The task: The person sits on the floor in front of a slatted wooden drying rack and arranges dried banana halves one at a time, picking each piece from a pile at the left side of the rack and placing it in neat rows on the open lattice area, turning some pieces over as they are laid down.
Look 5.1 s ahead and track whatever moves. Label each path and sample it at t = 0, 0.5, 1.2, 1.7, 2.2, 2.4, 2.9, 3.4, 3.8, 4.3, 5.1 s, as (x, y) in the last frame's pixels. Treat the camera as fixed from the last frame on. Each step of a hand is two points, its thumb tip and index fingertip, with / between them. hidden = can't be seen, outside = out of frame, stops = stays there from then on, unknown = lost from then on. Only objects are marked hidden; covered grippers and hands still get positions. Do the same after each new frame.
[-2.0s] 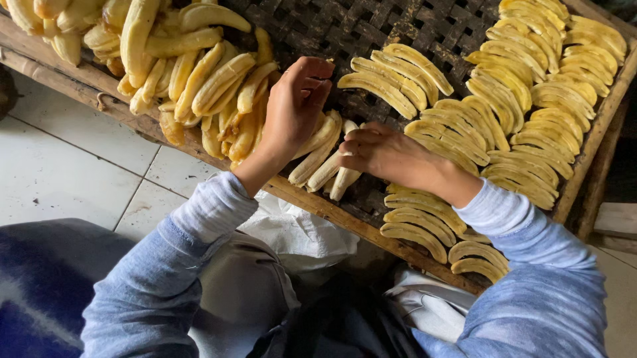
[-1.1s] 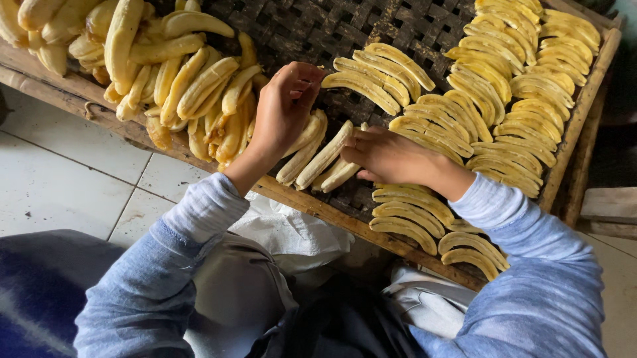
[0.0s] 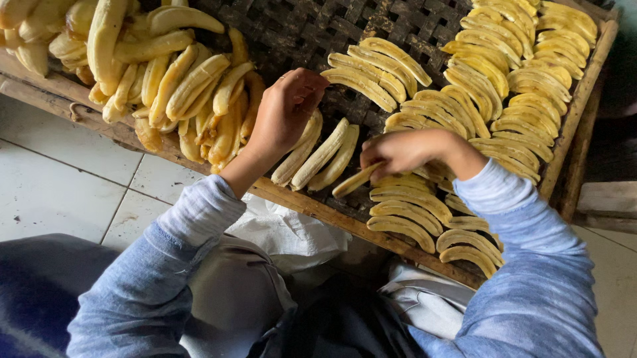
curved yellow banana slice: (360, 178) (417, 46) (417, 52) stops
curved yellow banana slice: (339, 161) (339, 161) (339, 161) (339, 161) (339, 161) (339, 161) (339, 161) (339, 161) (339, 161) (357, 162) (341, 192)
pale banana half: (321, 155) (321, 155) (321, 155) (321, 155) (321, 155) (321, 155) (323, 159) (399, 113) (441, 121) stops
left hand: (319, 93)/(324, 83) (320, 102)/(323, 95) (305, 98)/(304, 89) (311, 96)/(306, 79) (305, 87)/(301, 69) (300, 82)/(297, 66) (315, 107)/(314, 94) (347, 162)/(321, 138) (350, 180)/(332, 148) (336, 190)/(329, 149) (314, 197)/(333, 168)
right hand: (373, 181)/(372, 176) (405, 44)/(407, 43) (375, 69)/(376, 61) (322, 81)/(311, 74) (325, 116)/(324, 108) (334, 171)/(320, 148) (360, 141)/(364, 141) (412, 124)/(407, 109) (364, 142)/(369, 123) (367, 165)/(370, 145) (379, 217)/(373, 209)

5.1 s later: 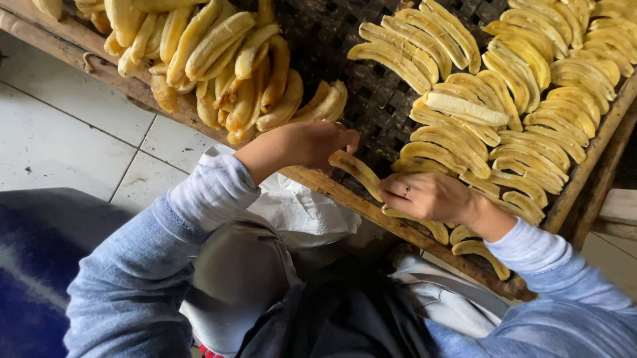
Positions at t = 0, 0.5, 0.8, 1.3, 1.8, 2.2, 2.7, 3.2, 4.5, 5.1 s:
curved yellow banana slice: (360, 173) (351, 178) (347, 174) stops
curved banana half: hidden hidden hidden (311, 138) (310, 141) (324, 136) (363, 78) (363, 156) (357, 160) (357, 160)
curved banana half: hidden hidden hidden (304, 142) (304, 143) (319, 139) (347, 79) (303, 49) (372, 134) (360, 142)
left hand: (326, 176)/(348, 149) (327, 161)/(344, 153) (330, 150)/(341, 146) (321, 87)/(315, 54) (327, 64)/(328, 57) (335, 63)/(335, 51) (353, 87)/(353, 87) (301, 39)/(315, 45) (343, 135)/(346, 107) (306, 134)/(334, 90)
right hand: (390, 203)/(386, 194) (371, 192)/(363, 170) (367, 184)/(358, 160) (326, 138)/(312, 114) (328, 131)/(318, 125) (339, 131)/(330, 122) (356, 93)/(355, 77) (357, 156)/(359, 152) (391, 142)/(390, 133) (378, 121)/(384, 116)

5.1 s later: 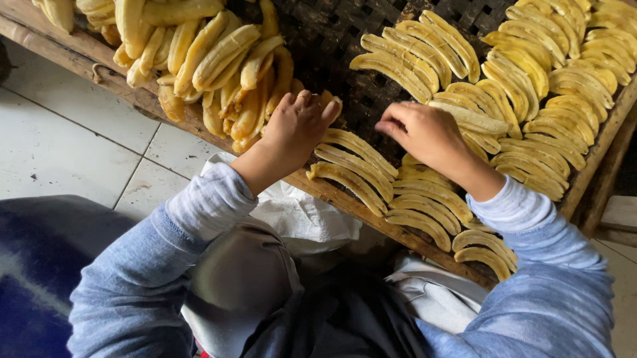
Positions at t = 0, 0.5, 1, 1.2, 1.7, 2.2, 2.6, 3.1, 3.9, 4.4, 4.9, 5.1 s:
long banana half: hidden (299, 133) (313, 138) (332, 116) (380, 122) (384, 115) (384, 118) (378, 117) (359, 135) stops
long banana half: hidden hidden (307, 142) (332, 121) (332, 121) (332, 121) (332, 121) (324, 119) (380, 84) (370, 112) (368, 122) (368, 123)
left hand: (308, 141)/(336, 98) (273, 113)/(274, 78) (287, 159)/(299, 105) (305, 152)/(303, 101) (320, 123)/(331, 97) (330, 115)/(333, 100) (351, 122)/(329, 85) (348, 112)/(335, 112) (375, 59)/(374, 73) (330, 112)/(328, 100) (338, 109)/(326, 95) (346, 113)/(331, 99)
right hand: (379, 129)/(385, 124) (319, 146)/(313, 125) (331, 129)/(330, 120) (353, 103)/(354, 93) (385, 129)/(383, 130) (394, 120)/(388, 125) (386, 121)/(386, 123) (384, 125)/(386, 128) (380, 83)/(382, 62) (365, 111)/(359, 99) (399, 84)/(396, 83) (455, 109)/(465, 94)

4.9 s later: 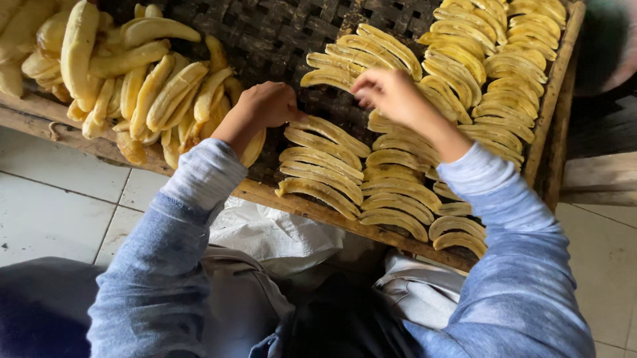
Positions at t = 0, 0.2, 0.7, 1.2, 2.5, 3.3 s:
pale banana half: (422, 112) (422, 112) (410, 105) (420, 95) (420, 95) (406, 87)
yellow banana half: hidden hidden (413, 110) (449, 74) (340, 123) (341, 120)
left hand: (304, 125)/(291, 114) (313, 128)/(296, 117) (312, 123)/(299, 112) (313, 113)/(301, 102) (306, 117)/(301, 102) (297, 77)/(292, 69)
right hand: (355, 93)/(352, 92) (413, 106)/(419, 91) (411, 123)/(420, 112) (435, 61)/(428, 57) (360, 133)/(361, 118) (417, 105)/(416, 88)

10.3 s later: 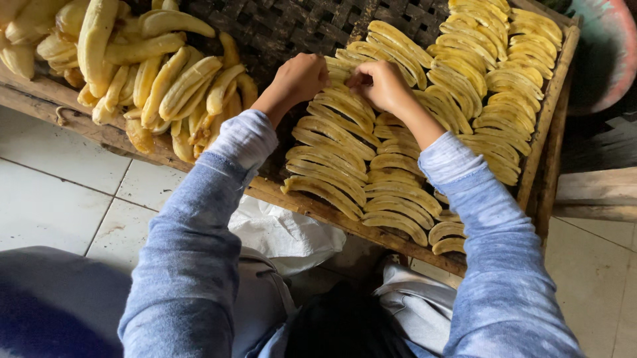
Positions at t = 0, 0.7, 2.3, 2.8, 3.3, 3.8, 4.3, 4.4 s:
short curved banana slice: (344, 91) (348, 92) (347, 106) hidden hidden hidden hidden hidden
peeled sliced banana: (189, 87) (189, 87) (189, 87) (189, 87) (189, 87) (191, 93) (206, 79) (209, 79)
left hand: (333, 81)/(326, 77) (331, 87)/(324, 78) (333, 52)/(323, 34) unknown
right hand: (353, 90)/(352, 84) (364, 112)/(363, 100) (410, 42)/(410, 31) (249, 77)/(239, 57) (210, 109)/(191, 96) (222, 102)/(197, 85) (243, 86)/(222, 66) (247, 86)/(220, 63)

